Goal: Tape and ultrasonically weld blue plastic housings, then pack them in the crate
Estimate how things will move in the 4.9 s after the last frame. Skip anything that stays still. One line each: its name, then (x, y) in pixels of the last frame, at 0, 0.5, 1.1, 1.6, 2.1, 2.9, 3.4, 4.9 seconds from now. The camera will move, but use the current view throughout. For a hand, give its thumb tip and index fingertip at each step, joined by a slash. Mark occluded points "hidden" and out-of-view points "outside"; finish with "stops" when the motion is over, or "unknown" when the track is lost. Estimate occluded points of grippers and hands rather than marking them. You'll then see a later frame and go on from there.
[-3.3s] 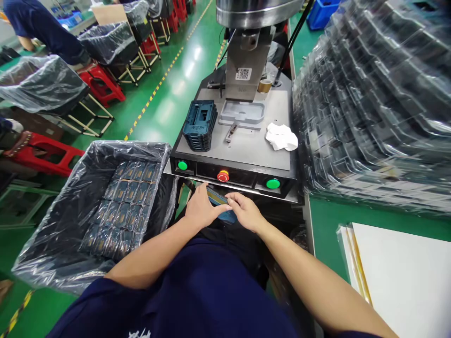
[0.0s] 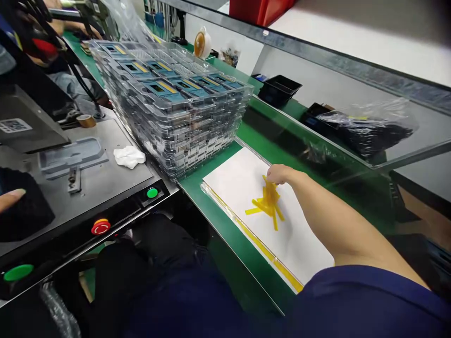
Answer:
blue plastic housing: hidden hidden (96, 284) (113, 271) (119, 265) (122, 264) (123, 259) (97, 237)
yellow tape strip: hidden (266, 186) (226, 173) (118, 231) (107, 245) (98, 250) (88, 268) (66, 258)

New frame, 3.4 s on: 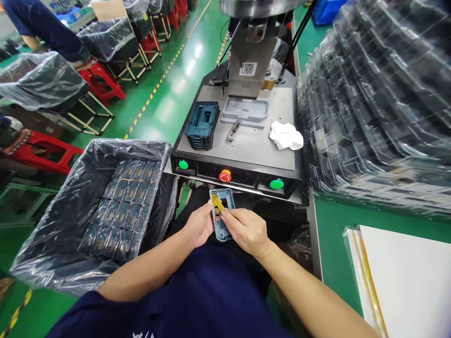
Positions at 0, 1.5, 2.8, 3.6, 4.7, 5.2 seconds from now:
blue plastic housing: (223, 213) (225, 185) hidden (248, 108) stops
yellow tape strip: (218, 205) (215, 188) hidden (238, 106) hidden hidden
left hand: (213, 201)/(223, 202) (207, 197)/(208, 188) (167, 193)/(163, 191) (167, 192)/(160, 188) (172, 179)/(161, 174) (168, 186)/(165, 185)
right hand: (226, 218)/(220, 215) (234, 203)/(234, 173) unknown

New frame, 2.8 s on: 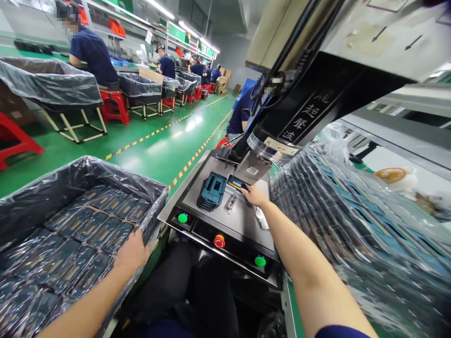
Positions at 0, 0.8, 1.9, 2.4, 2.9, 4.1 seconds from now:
left hand: (147, 241)/(142, 237) (148, 240)/(139, 232) (160, 226)/(149, 216) (151, 233)/(145, 230) stops

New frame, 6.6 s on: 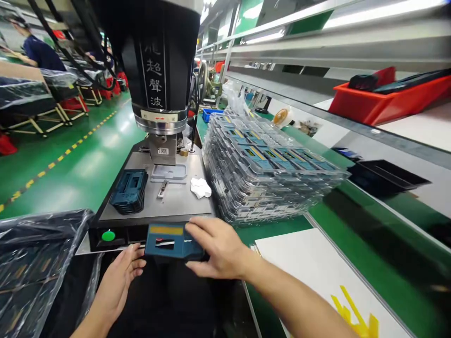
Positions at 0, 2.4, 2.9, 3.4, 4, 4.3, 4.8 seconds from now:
blue plastic housing: (130, 186) (131, 184) (120, 219) (103, 270) (143, 293) (154, 286) (155, 279)
yellow tape strip: hidden hidden (349, 311) (293, 256) (160, 257) (152, 262) (144, 272)
left hand: (136, 246)/(141, 244) (146, 195)/(123, 186) unknown
right hand: (188, 268)/(183, 228) (331, 209)/(330, 209) (349, 310)/(345, 298) (288, 252)/(287, 243) (171, 243)/(175, 240) (168, 265)/(163, 262) (154, 294)/(147, 296)

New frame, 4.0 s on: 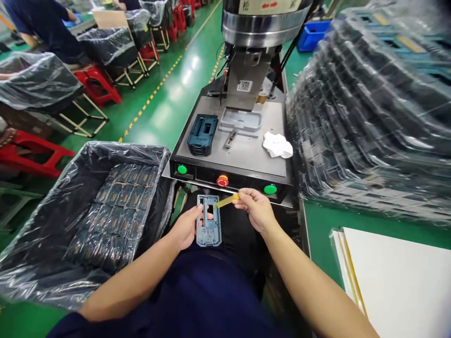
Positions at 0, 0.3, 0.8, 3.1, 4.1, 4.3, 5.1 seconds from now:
blue plastic housing: (209, 221) (218, 220) (220, 215) (237, 118) (244, 116) stops
yellow tape strip: (228, 201) (222, 202) (213, 207) (235, 122) (239, 118) (239, 118) hidden
left hand: (204, 206)/(209, 208) (207, 204)/(217, 208) (210, 203)/(219, 203) (167, 190)/(162, 189) (192, 183)/(185, 169) (190, 184)/(185, 170) (165, 189)/(159, 188)
right hand: (239, 193)/(240, 192) (233, 210)/(229, 206) (219, 226)/(212, 224) (242, 121)/(246, 119) (259, 187)/(256, 191) (258, 188)/(256, 190) (263, 184)/(260, 187)

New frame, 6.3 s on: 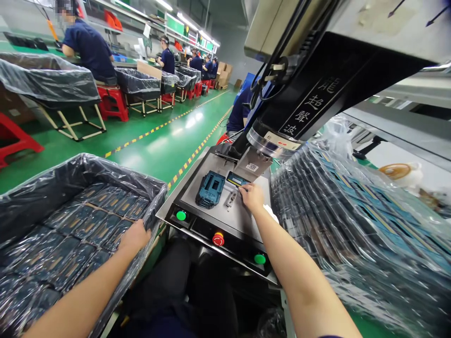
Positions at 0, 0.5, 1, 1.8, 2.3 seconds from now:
blue plastic housing: (238, 181) (237, 181) (241, 189) (219, 289) (215, 285)
yellow tape strip: (235, 183) (234, 184) (230, 209) (217, 276) (214, 274)
left hand: (149, 229)/(144, 228) (149, 229)/(144, 228) (150, 229)/(143, 227) (213, 264)/(208, 259) (208, 267)/(203, 259)
right hand: (240, 187)/(240, 188) (240, 186)/(239, 189) (246, 200)/(244, 201) (220, 277)/(218, 281) (220, 275)/(214, 273)

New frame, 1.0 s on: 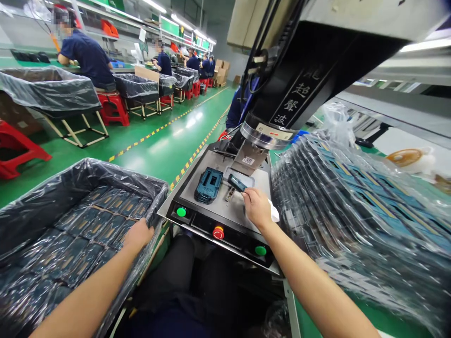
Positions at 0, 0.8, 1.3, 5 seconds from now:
blue plastic housing: (237, 183) (219, 280) (216, 276) hidden
yellow tape strip: (229, 204) (218, 268) (216, 267) hidden
left hand: (153, 227)/(147, 226) (214, 257)/(209, 252) (209, 260)/(205, 253) unknown
right hand: (243, 193)/(242, 195) (221, 269)/(220, 273) (222, 267)/(216, 266) outside

